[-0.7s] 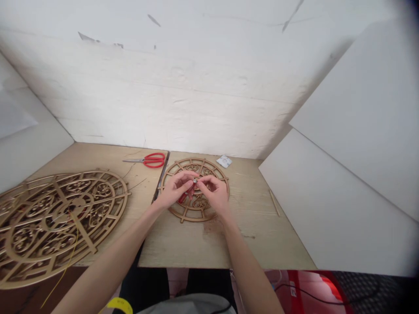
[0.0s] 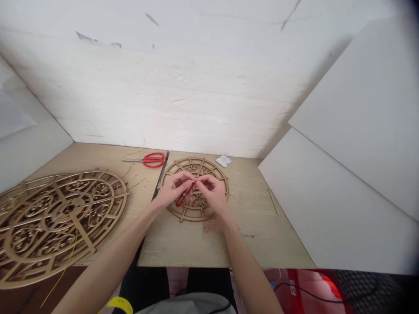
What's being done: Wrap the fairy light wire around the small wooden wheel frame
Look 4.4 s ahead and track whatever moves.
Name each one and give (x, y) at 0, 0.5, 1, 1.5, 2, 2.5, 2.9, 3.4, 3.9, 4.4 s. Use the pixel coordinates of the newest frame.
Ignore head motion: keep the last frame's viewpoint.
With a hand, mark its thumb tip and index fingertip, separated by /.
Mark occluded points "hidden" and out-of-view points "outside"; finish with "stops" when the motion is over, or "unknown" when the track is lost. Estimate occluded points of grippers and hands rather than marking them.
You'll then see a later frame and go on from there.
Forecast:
red pen-shaped tube: (185, 194) (171, 180) (171, 178) (175, 177) (174, 175) stops
left hand: (195, 183)/(196, 181) (174, 164)/(173, 164) (170, 163)/(168, 165) (169, 162)/(165, 168) stops
right hand: (196, 182)/(196, 182) (206, 179)/(202, 180) (194, 186)/(189, 186) (196, 181)/(194, 182) (220, 184)/(212, 184) (216, 192)/(204, 193) (211, 191)/(206, 193) (208, 189)/(199, 187) (211, 186)/(208, 185) (217, 182)/(220, 190)

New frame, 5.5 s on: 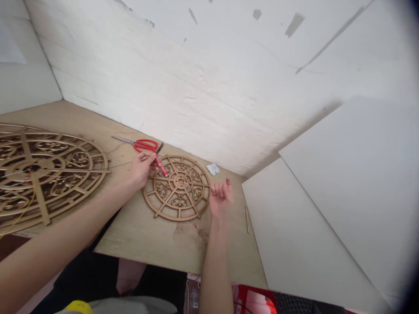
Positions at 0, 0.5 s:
right hand: (225, 182)/(224, 180) (208, 180)/(207, 178)

